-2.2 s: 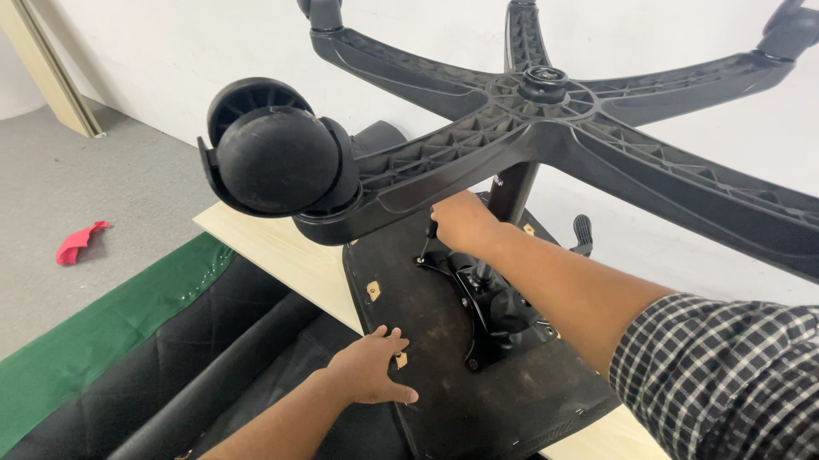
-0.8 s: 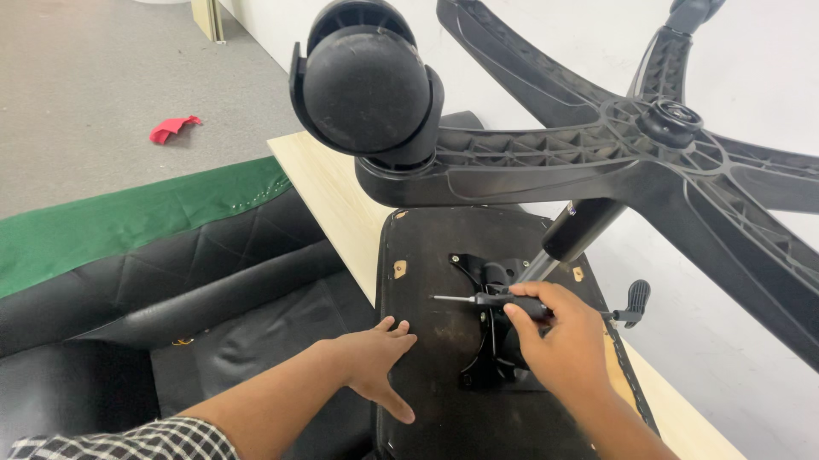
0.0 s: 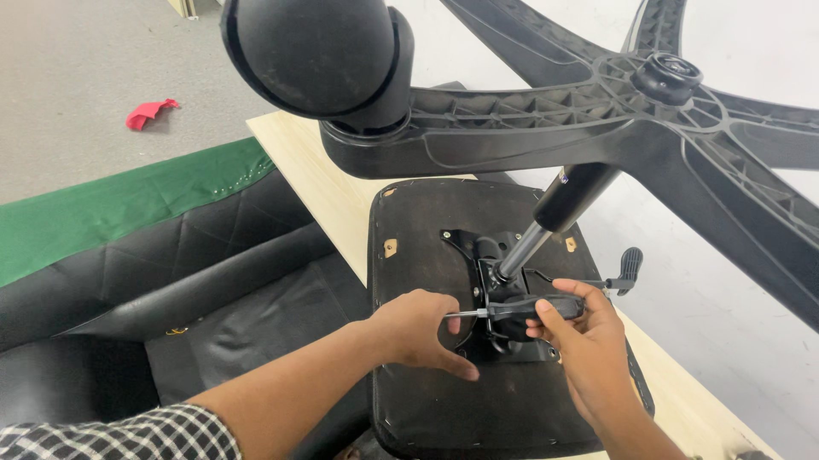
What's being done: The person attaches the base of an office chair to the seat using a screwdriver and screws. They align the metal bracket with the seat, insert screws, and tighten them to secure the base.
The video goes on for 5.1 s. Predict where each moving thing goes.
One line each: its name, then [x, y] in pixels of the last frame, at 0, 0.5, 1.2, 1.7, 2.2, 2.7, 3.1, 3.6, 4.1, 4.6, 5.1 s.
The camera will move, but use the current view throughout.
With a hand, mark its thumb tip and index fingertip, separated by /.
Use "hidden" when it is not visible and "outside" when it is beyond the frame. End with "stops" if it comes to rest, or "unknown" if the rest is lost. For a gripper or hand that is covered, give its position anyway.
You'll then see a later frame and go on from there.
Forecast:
black-handled screwdriver: [512, 309] [562, 308] [496, 370] [493, 378] [493, 377] [543, 368] [562, 354] [561, 355] [558, 356] [558, 358] [559, 381]
left hand: [469, 381]/[443, 336] [492, 389]/[487, 333] [422, 417]/[447, 346] [428, 405]/[454, 338] [434, 397]/[456, 339] [434, 409]/[455, 333] [434, 406]/[460, 332] [433, 404]/[461, 335] [439, 406]/[460, 333] [439, 408]/[461, 330] [496, 396]/[502, 354]
right hand: [544, 306]/[551, 285] [567, 295]/[558, 290] [503, 391]/[507, 383] [498, 401]/[497, 361] [500, 403]/[499, 365] [537, 383]/[555, 361] [547, 376]/[572, 338] [547, 379]/[559, 342] [545, 378]/[558, 339] [545, 379]/[563, 347] [546, 378]/[549, 371]

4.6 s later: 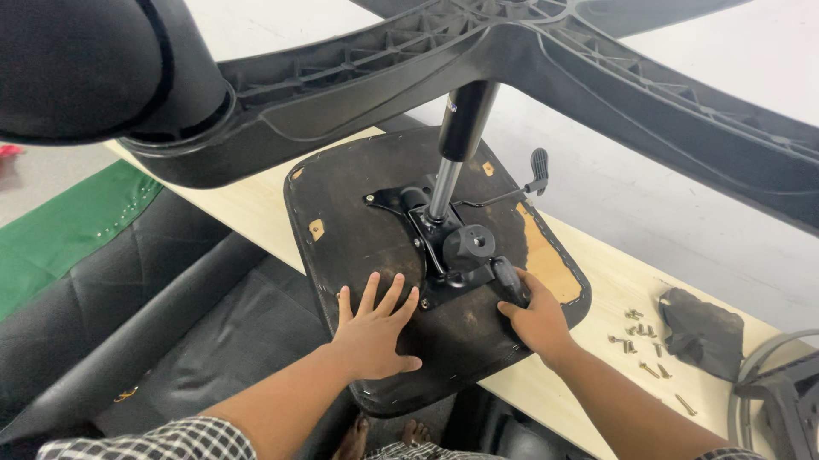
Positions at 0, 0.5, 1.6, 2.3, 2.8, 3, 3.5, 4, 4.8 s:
black-handled screwdriver: [508, 282] [514, 303] [508, 321] [502, 318] [503, 316] [504, 316] [523, 319] [491, 289] [459, 329]
metal screw: hidden hidden hidden hidden hidden hidden [574, 341] [501, 344] [440, 385]
left hand: [417, 369]/[415, 290] [464, 338]/[458, 298] [499, 364]/[474, 349] [493, 359]/[472, 345] [494, 357]/[473, 343] [495, 357]/[473, 344] [515, 360]/[520, 314] [494, 339]/[503, 343] [428, 384]/[429, 393]
right hand: [502, 305]/[510, 271] [503, 304]/[504, 297] [638, 355]/[639, 347] [619, 343]/[622, 329] [610, 336]/[601, 333] [611, 328]/[604, 322] [566, 341]/[565, 328] [506, 351]/[512, 334] [481, 306]/[480, 307]

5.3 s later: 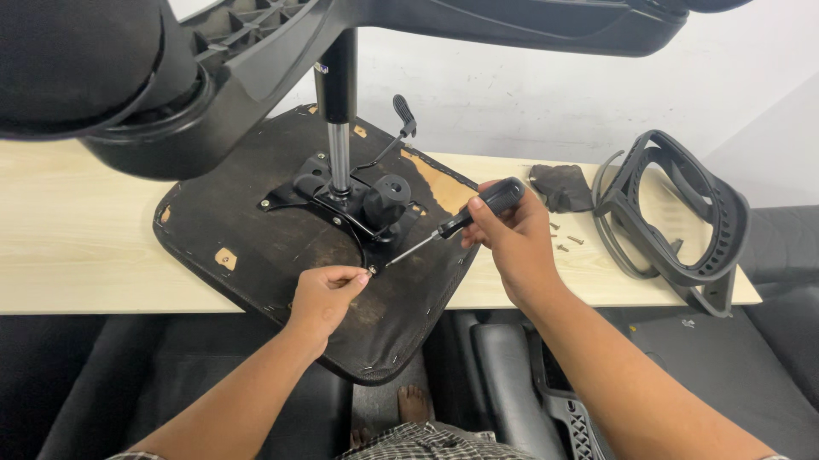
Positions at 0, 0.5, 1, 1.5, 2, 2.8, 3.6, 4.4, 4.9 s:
black-handled screwdriver: [457, 224] [449, 235] [415, 278] [415, 290] [415, 288] [416, 291] [408, 237] [385, 221] [384, 217]
right hand: [474, 201]/[479, 193] [436, 214]/[438, 205] [377, 268]/[383, 262] [379, 278]/[379, 275] [376, 275]/[382, 270] [372, 274]/[384, 272] [400, 200]/[400, 199] [387, 186]/[388, 176] [387, 183]/[388, 171]

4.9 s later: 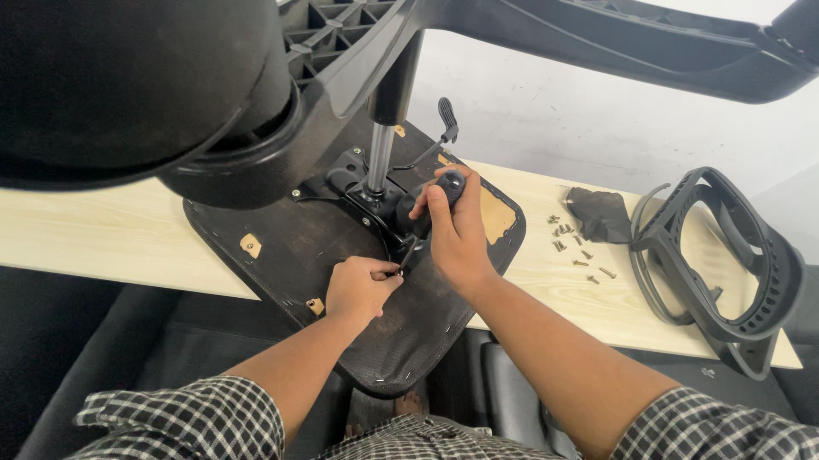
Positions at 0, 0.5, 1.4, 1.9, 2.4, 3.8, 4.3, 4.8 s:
black-handled screwdriver: [426, 222] [424, 227] [424, 241] [420, 241] [413, 251] [424, 239] [421, 247] [418, 255]
right hand: [435, 188]/[436, 176] [426, 211]/[428, 177] [438, 241]/[429, 215] [450, 257]/[420, 231] [431, 251]/[420, 228] [419, 224]/[430, 215] [406, 252]/[421, 217] [417, 235]/[426, 216]

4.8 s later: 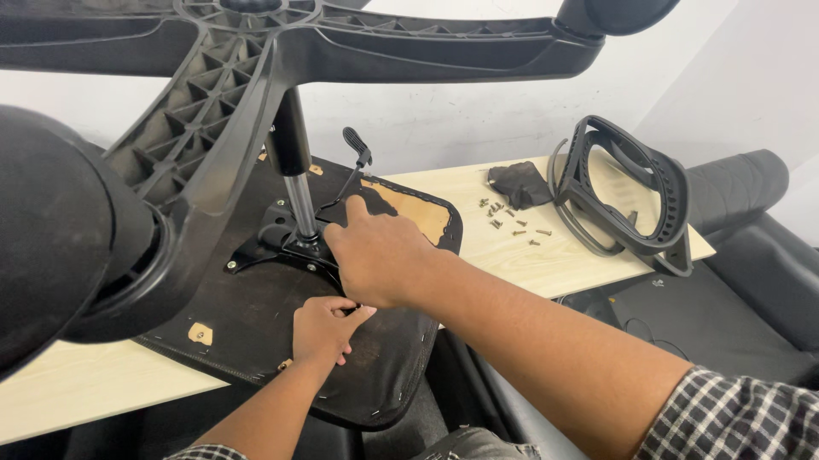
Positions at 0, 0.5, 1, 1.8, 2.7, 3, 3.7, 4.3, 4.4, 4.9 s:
black-handled screwdriver: [359, 288] [359, 297] hidden hidden [364, 264] [367, 272] [363, 274] [360, 273] [357, 274] [354, 283]
left hand: [371, 310]/[361, 308] [369, 308]/[360, 307] [360, 312]/[354, 324] [367, 313]/[360, 318] [362, 307]/[358, 303] [365, 317]/[353, 300] [357, 317]/[353, 298] [353, 309]/[353, 301] [352, 306]/[352, 302] [368, 310]/[354, 305]
right hand: [351, 269]/[355, 247] [364, 282]/[358, 251] [360, 287]/[359, 257] [351, 285]/[358, 257] [373, 267]/[367, 247] [379, 257]/[376, 244] [360, 253]/[375, 243] [370, 261]/[356, 252] [354, 262]/[347, 252] [332, 255]/[347, 246]

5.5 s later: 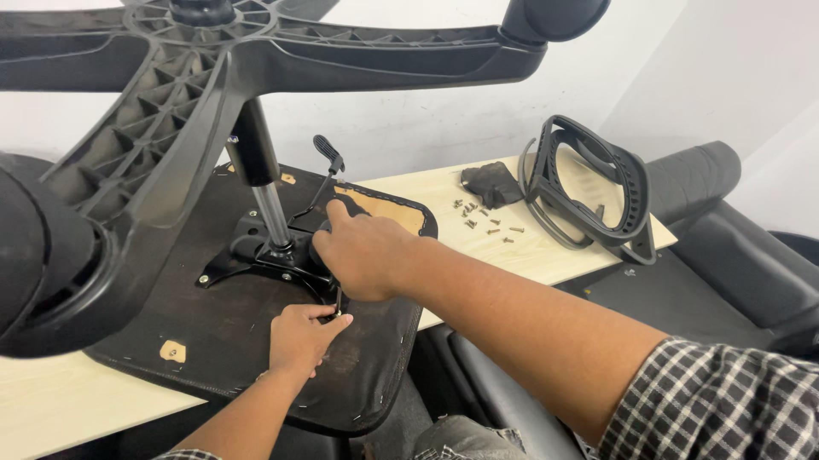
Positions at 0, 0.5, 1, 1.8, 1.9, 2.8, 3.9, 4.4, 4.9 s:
black-handled screwdriver: [338, 284] [332, 281] [335, 275] [334, 260] stops
left hand: [349, 319]/[336, 305] [343, 336]/[334, 298] [348, 344]/[331, 301] [369, 348]/[334, 303] [371, 347]/[335, 302] [372, 365]/[339, 306] [379, 354]/[338, 305] [376, 362]/[337, 303] [377, 354]/[338, 304]
right hand: [341, 267]/[339, 251] [353, 269]/[328, 258] [375, 266]/[333, 264] [340, 248]/[319, 243] [346, 244]/[316, 248] [358, 231]/[324, 247] [336, 240]/[322, 239] [352, 229]/[328, 241] [337, 241]/[316, 245]

